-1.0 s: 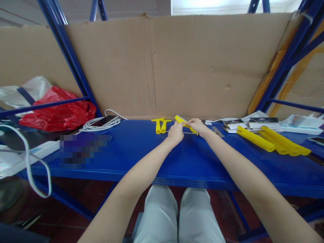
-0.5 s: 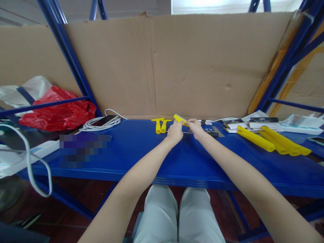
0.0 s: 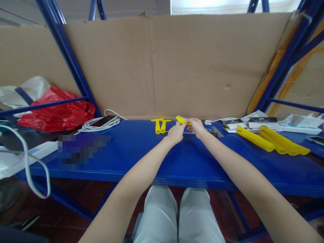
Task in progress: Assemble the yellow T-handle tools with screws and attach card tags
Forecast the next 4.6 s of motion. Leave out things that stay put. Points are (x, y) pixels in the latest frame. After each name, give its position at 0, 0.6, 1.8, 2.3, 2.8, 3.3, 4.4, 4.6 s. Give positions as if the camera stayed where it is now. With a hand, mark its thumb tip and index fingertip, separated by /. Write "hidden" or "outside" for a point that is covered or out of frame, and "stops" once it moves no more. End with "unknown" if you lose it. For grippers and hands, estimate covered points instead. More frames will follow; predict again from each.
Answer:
yellow T-handle tool: (181, 122) (180, 121) (177, 130) (177, 130) (177, 130) (179, 134) stops
left hand: (179, 132)/(186, 121) (179, 130)/(186, 121) (178, 131)/(184, 120) (179, 131)/(184, 121) (179, 131)/(184, 120) (186, 127)/(184, 118) (187, 128)/(187, 118) (186, 126)/(185, 116)

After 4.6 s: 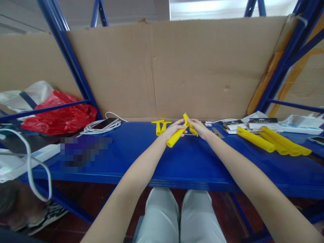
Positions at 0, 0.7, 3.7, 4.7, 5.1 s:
black and yellow screwdriver: (199, 136) (201, 136) hidden (227, 123) (224, 121)
left hand: (186, 127)/(186, 118) (182, 129)/(180, 121) (182, 129)/(182, 123) (182, 130)/(180, 123) (181, 130)/(179, 122)
right hand: (185, 119)/(185, 122) (205, 139)/(202, 132) unknown

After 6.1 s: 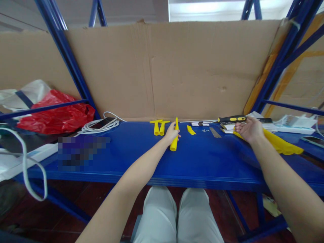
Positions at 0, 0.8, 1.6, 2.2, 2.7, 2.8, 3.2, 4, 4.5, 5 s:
right hand: (246, 118)/(241, 118) (243, 116)/(238, 120) (240, 115)/(237, 119) (240, 115)/(238, 119) (240, 115)/(236, 116) (240, 117)/(236, 118) (238, 116)/(239, 119) (241, 113)/(240, 120) stops

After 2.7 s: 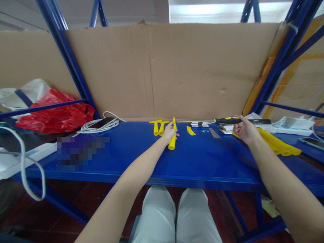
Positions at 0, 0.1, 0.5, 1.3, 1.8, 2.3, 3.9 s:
right hand: (239, 116)/(235, 117) (239, 118)/(235, 119) (237, 117)/(238, 120) (240, 114)/(239, 121) (238, 113)/(239, 119) (240, 112)/(240, 122) (236, 114)/(238, 119)

